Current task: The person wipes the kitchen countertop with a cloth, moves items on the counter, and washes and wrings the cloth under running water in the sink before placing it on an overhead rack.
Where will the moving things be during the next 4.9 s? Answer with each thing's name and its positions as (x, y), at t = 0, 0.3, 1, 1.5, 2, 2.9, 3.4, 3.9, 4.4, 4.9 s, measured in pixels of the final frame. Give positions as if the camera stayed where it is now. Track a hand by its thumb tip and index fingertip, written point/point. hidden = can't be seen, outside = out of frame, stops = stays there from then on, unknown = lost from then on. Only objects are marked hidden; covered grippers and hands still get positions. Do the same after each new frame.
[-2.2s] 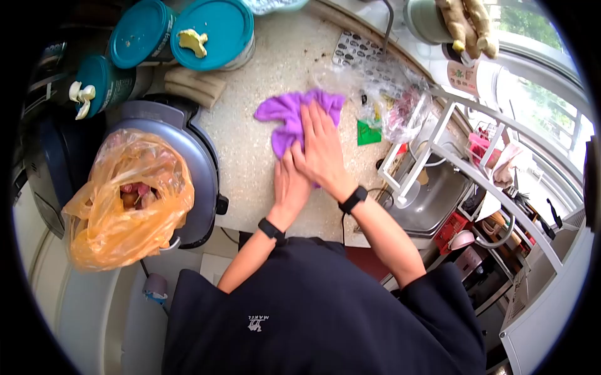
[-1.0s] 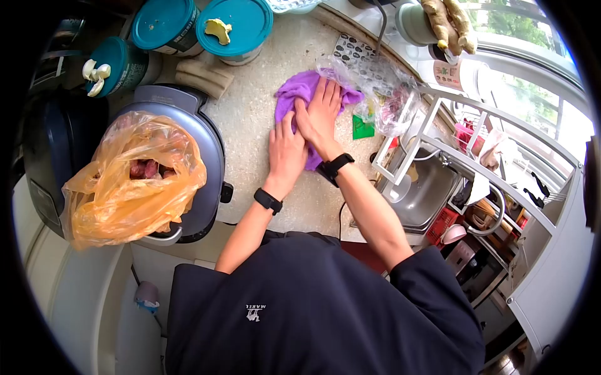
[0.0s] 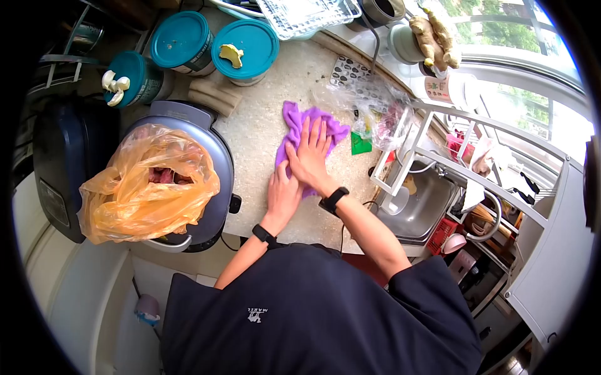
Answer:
purple cloth: (302, 131) (289, 81) (287, 119) (297, 81) (290, 160) (275, 284) (310, 265) (314, 208) (308, 125) (300, 110)
left hand: (301, 182)/(297, 162) (293, 134)/(289, 117) (296, 179)/(294, 156) (299, 139)/(299, 113) (294, 214)/(292, 202) (273, 298)/(264, 297) (298, 274)/(293, 265) (314, 228)/(316, 209) (315, 154)/(312, 131) (318, 145)/(313, 127)
right hand: (287, 146)/(309, 119) (282, 82)/(300, 58) (293, 122)/(295, 98) (290, 69)/(298, 48) (266, 172)/(250, 159) (287, 276)/(268, 269) (321, 255)/(323, 241) (320, 210)/(331, 194) (318, 132)/(321, 114) (309, 120)/(312, 92)

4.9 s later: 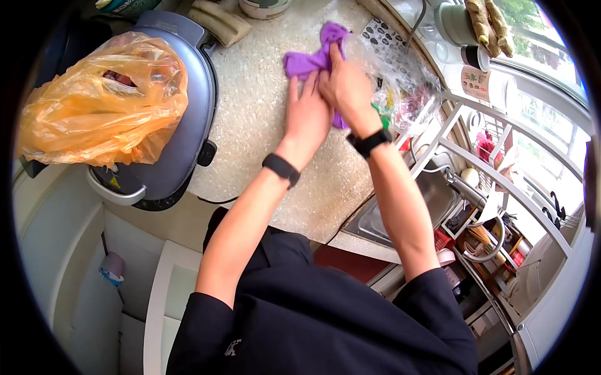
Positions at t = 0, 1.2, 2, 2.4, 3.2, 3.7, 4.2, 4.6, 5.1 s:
purple cloth: (317, 60) (322, 64) (318, 58) (302, 85) (218, 251) (306, 173) (353, 52) (334, 64) (349, 73)
black-and-white patterned packet: (383, 38) (383, 38) (383, 38) (383, 38) (383, 38) (383, 38) (383, 38) (346, 42) (339, 44)
left hand: (329, 108)/(327, 85) (323, 120)/(326, 90) (319, 115)/(322, 85) (306, 139)/(310, 113) (213, 248)/(212, 234) (256, 246)/(260, 209) (303, 142)/(293, 105) (327, 115)/(315, 92) (323, 52)/(305, 35)
right hand: (326, 72)/(336, 44) (334, 58)/(352, 28) (330, 58)/(350, 30) (320, 95)/(331, 56) (217, 254)/(217, 228) (303, 167)/(317, 161) (359, 47)/(380, 34) (328, 64)/(336, 59) (344, 70)/(364, 50)

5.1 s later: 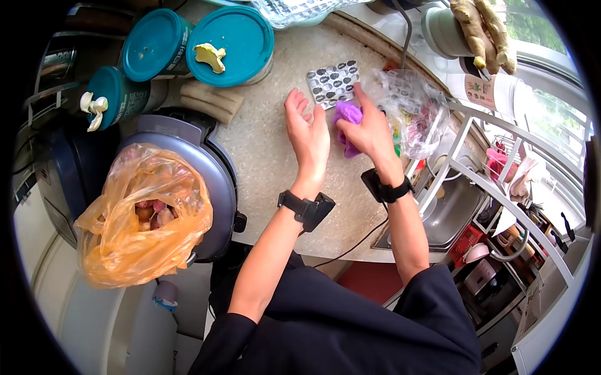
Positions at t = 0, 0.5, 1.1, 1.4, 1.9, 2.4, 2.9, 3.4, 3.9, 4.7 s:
purple cloth: (347, 120) (378, 95) (330, 103) (351, 65) (330, 102) (333, 78) (322, 107) (326, 102) (333, 83) (301, 146)
black-and-white patterned packet: (333, 83) (310, 109) (324, 166) (330, 180) (329, 151) (323, 135) (430, 119) (417, 115) (419, 124) (421, 128)
left hand: (317, 108)/(296, 91) (302, 116)/(300, 115) (313, 178)/(310, 176) (319, 194)/(317, 188) (317, 161)/(315, 159) (309, 144)/(307, 138) (427, 130)/(423, 118) (428, 146)/(425, 130) (440, 168)/(428, 138) (430, 177)/(415, 147)
right hand: (342, 121)/(358, 88) (379, 89)/(399, 79) (338, 110)/(335, 93) (359, 79)/(358, 57) (342, 108)/(335, 89) (338, 89)/(341, 69) (333, 125)/(331, 96) (333, 118)/(336, 91) (339, 102)/(342, 69) (311, 156)/(300, 133)

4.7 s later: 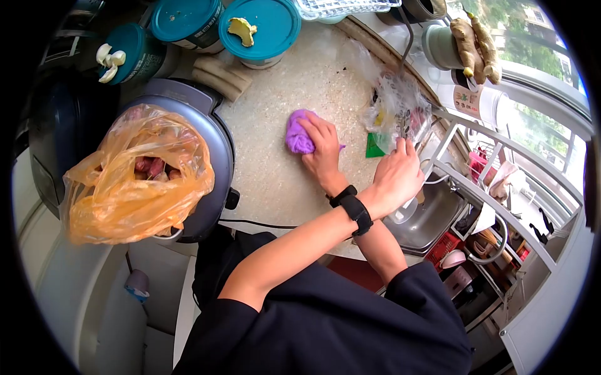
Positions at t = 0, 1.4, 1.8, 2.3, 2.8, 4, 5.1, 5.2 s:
purple cloth: (300, 132) (305, 219) (271, 211) (276, 224) (277, 215) (311, 243) (303, 198) (279, 165)
black-and-white patterned packet: (411, 127) (327, 86) stops
teal-lidded canister with garlic cloves: (130, 54) (130, 54) (130, 54) (130, 54) (138, 56) (362, 153) (376, 128) (376, 128)
left hand: (417, 171)/(405, 144) (365, 283)/(377, 241) unknown
right hand: (307, 143)/(301, 119) (302, 231)/(313, 216) (267, 212)/(277, 205) (271, 225)/(283, 223) (273, 216)/(286, 214) (309, 242)/(317, 241) (292, 177)/(302, 185) (262, 143)/(280, 135)

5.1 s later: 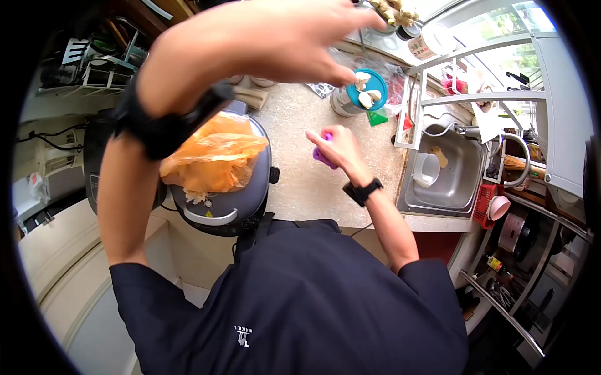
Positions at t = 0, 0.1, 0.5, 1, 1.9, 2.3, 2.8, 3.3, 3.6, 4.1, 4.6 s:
purple cloth: (325, 152) (301, 136) (301, 116) (340, 162) (330, 181) (309, 156) (326, 252) (385, 297) (407, 293) (443, 270) (475, 252)
orange plastic bag of shallots: (214, 153) (214, 153) (226, 154) (232, 143) (327, 88) (317, 91) stops
beige folded bundle: (250, 97) (250, 97) (248, 97) (329, 143) (317, 160) (302, 134) (290, 127) stops
left hand: (342, 70)/(376, 24) (254, 68)/outside (192, 164)/(196, 136) (191, 136)/(205, 123) (336, 61)/(340, 57) (331, 107)/(313, 91) (322, 256)/(314, 242) (377, 288)/(380, 286) (406, 291)/(405, 289) (446, 264)/(446, 262) (473, 254)/(473, 252)
right hand: (311, 135)/(322, 145) (284, 121)/(296, 117) (256, 111)/(264, 93) (333, 160)/(346, 147) (322, 176)/(335, 162) (300, 148)/(314, 132) (331, 231)/(325, 227) (398, 291)/(396, 290) (421, 290)/(419, 291) (471, 234)/(470, 231) (491, 170)/(492, 157)

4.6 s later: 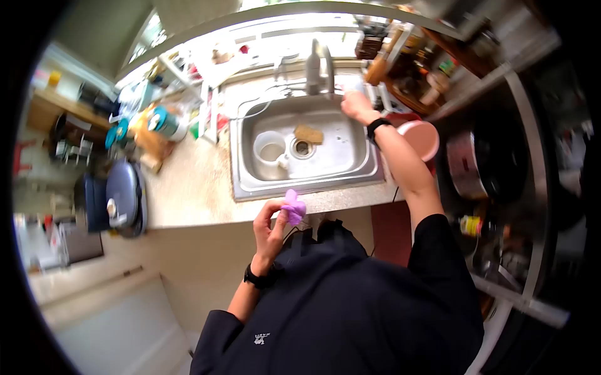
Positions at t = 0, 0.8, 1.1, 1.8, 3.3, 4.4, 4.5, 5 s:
purple cloth: (293, 206) (347, 183) (348, 174) (330, 137) (328, 122) (319, 139) (319, 138) (333, 139)
left hand: (285, 209)/(288, 207) (342, 179)/(345, 177) (345, 167)/(345, 164) (318, 121)/(321, 120) (322, 123)/(320, 118) (321, 120)/(317, 115) (322, 121)/(315, 119) (330, 130)/(326, 132)
right hand: (345, 101)/(338, 87) (333, 98)/(328, 81) (334, 100)/(330, 83) (326, 106)/(329, 92) (342, 105)/(340, 105) (330, 132)/(326, 124) (333, 127)/(331, 121) (351, 115)/(344, 106)

